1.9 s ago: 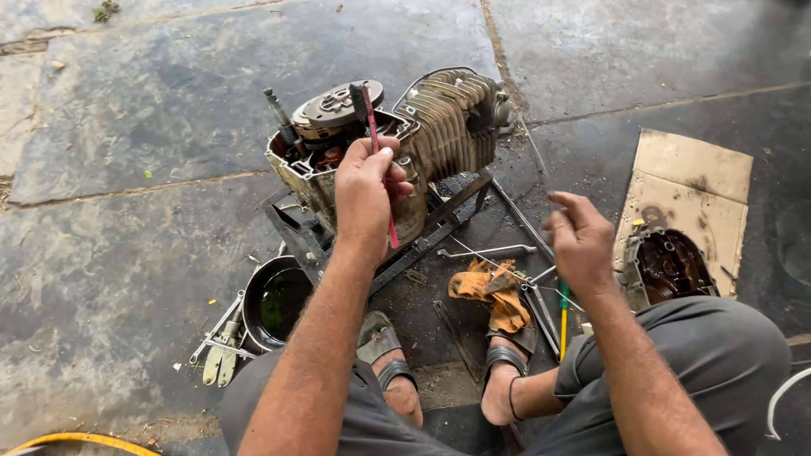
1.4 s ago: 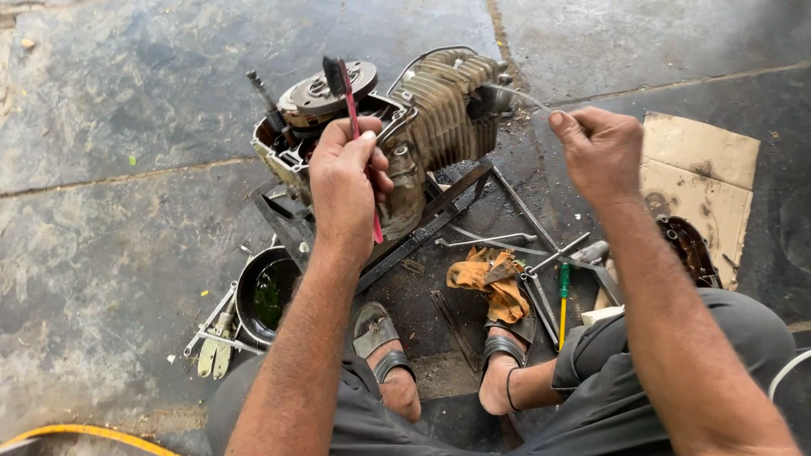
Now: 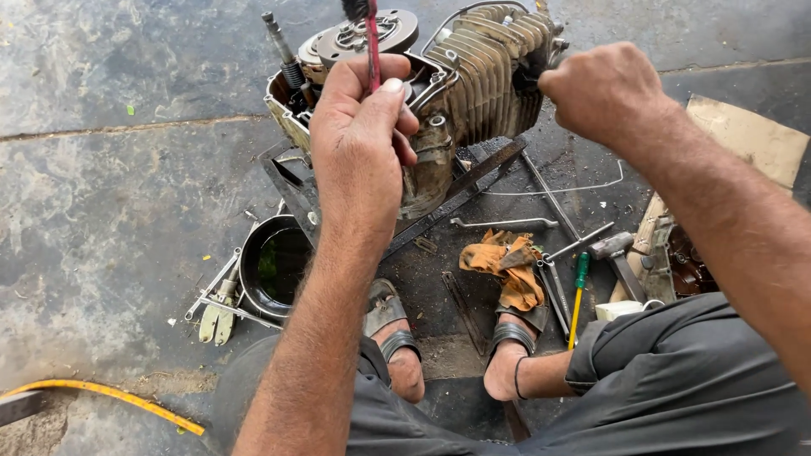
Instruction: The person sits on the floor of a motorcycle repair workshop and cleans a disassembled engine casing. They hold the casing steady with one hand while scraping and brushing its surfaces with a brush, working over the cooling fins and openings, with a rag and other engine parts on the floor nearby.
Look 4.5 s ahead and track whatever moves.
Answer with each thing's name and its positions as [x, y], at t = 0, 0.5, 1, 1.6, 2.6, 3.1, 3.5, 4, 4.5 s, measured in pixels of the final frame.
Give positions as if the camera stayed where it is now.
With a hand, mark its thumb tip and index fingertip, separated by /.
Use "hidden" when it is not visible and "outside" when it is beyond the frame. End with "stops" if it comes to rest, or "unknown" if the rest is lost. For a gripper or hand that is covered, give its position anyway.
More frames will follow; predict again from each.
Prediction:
red toothbrush with black bristles: [375, 82] [374, 80] [384, 79] [387, 80] [383, 82] [375, 82] [382, 75] [373, 79] [342, 87]
long thin metal wire: [501, 194] [494, 208] [500, 206] [497, 207] [498, 210] [501, 203] [505, 198] [500, 202] [503, 210]
left hand: [386, 86]/[404, 70] [386, 88]/[405, 71] [397, 89]/[414, 76] [400, 92]/[417, 79] [397, 95]/[412, 80] [391, 92]/[408, 80] [394, 92]/[410, 77] [386, 90]/[404, 75] [357, 103]/[367, 85]
right hand: [569, 72]/[576, 88] [567, 73]/[567, 96] [549, 81]/[532, 87] [562, 73]/[553, 90] [545, 75]/[533, 74] [555, 62]/[552, 73] [551, 79]/[552, 80] [544, 76]/[547, 84] [511, 91]/[509, 95]

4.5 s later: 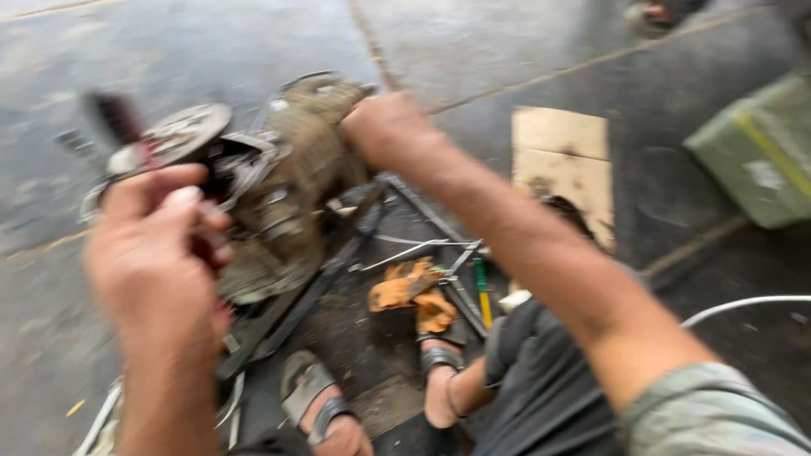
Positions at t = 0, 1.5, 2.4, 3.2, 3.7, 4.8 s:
red toothbrush with black bristles: [162, 184] [182, 175] [178, 174] [196, 171] [194, 179] [188, 184]
long thin metal wire: [395, 241] [393, 235] [382, 243] [391, 239] [385, 236] [380, 250]
left hand: [184, 194]/[192, 175] [200, 183]/[212, 164] [198, 181]/[214, 164] [208, 185]/[223, 169] stops
right hand: [368, 134]/[368, 137] [378, 112]/[384, 116] [404, 138]/[400, 152] [417, 159]/[412, 167] [395, 155]/[398, 173] [393, 154]/[387, 162]

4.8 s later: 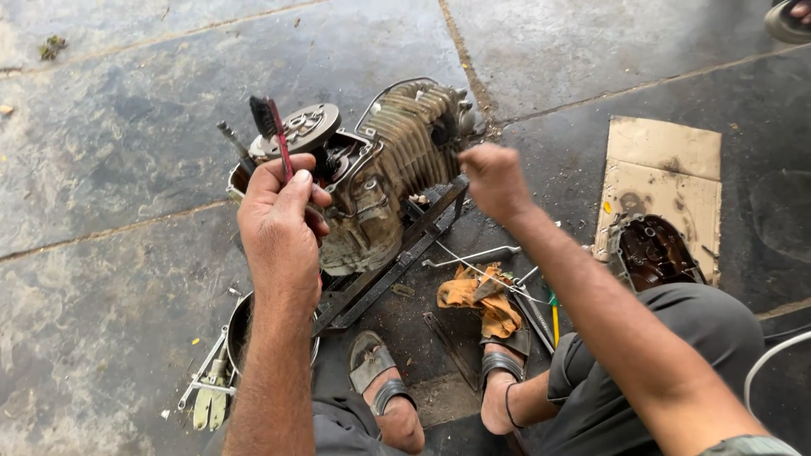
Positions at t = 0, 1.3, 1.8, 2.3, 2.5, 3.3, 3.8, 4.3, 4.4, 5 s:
red toothbrush with black bristles: [288, 168] [286, 174] [291, 176] [289, 175] [294, 177] [293, 176] [295, 181] [295, 180] [293, 183] [294, 195]
long thin metal wire: [444, 247] [446, 244] [443, 255] [444, 247] [448, 247] [450, 247] [446, 254] [443, 254] [441, 255] [447, 266]
left hand: [300, 174]/[312, 162] [298, 178]/[310, 166] [299, 180]/[313, 167] [299, 181]/[310, 169] [303, 182]/[316, 171] [305, 182]/[316, 171] [306, 183]/[318, 172] [307, 181]/[319, 170] [303, 183]/[315, 172] [304, 190]/[315, 179]
right hand: [467, 155]/[460, 162] [464, 188]/[463, 196] [478, 203]/[472, 217] [472, 175]/[474, 193] [464, 172]/[466, 186] [470, 158]/[466, 154] [458, 157]/[454, 164] [453, 172]/[453, 184] [463, 193]/[461, 204] [479, 223]/[468, 226]

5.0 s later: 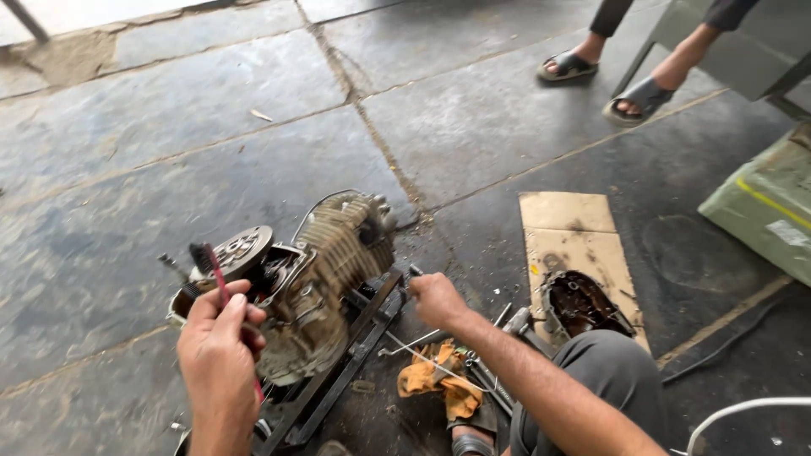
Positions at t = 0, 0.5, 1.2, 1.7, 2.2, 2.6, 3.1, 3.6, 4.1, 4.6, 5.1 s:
long thin metal wire: [398, 341] [391, 350] [396, 330] [394, 316] [394, 328] [400, 318] stops
right hand: [421, 294]/[412, 298] [409, 271]/[408, 277] [404, 250]/[404, 249] [404, 251]/[401, 251] [403, 242]/[406, 246] [413, 240]/[415, 247] [411, 245]/[417, 258] [405, 240]/[405, 249] [411, 228]/[413, 235] [410, 237]/[409, 243] [399, 254]/[401, 267]

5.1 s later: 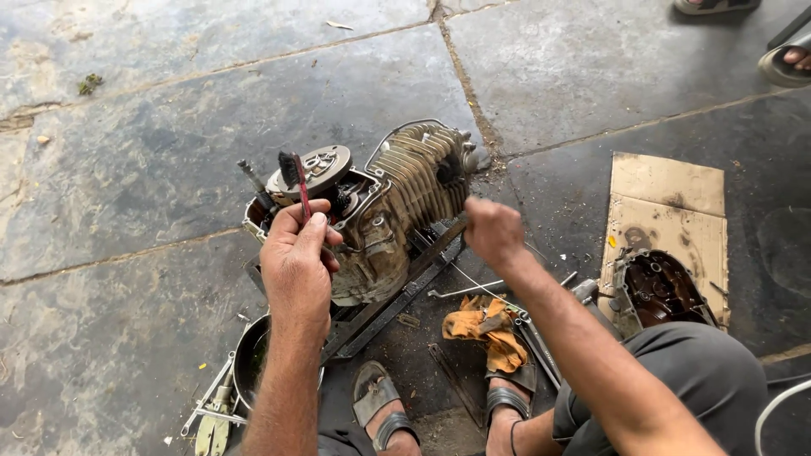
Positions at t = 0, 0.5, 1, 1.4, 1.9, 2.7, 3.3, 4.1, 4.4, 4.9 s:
right hand: [477, 204]/[476, 218] [479, 217]/[480, 227] [496, 178]/[502, 204] [482, 171]/[485, 189] [479, 216]/[483, 232] [473, 169]/[480, 185] [465, 168]/[479, 179] [473, 202]/[471, 209] [483, 223]/[479, 234] [473, 205]/[467, 203]

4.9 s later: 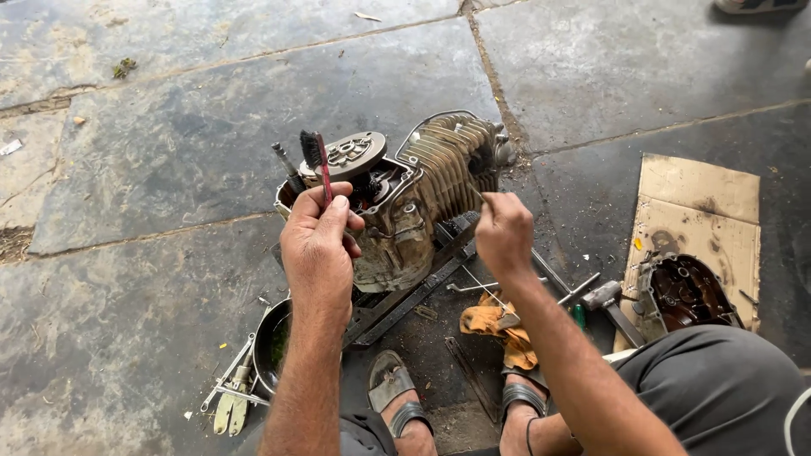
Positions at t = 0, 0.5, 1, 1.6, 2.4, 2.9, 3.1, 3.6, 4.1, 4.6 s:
long thin metal wire: [469, 272] [459, 284] [456, 287] [455, 285] [463, 281] stops
right hand: [489, 200]/[483, 199] [481, 203]/[477, 216] [482, 229]/[480, 234] [485, 242]/[478, 247] [476, 219]/[475, 228] [472, 207]/[467, 221] [477, 223]/[473, 234] [473, 225]/[470, 233] [476, 221]/[471, 230] [475, 216]/[471, 229]

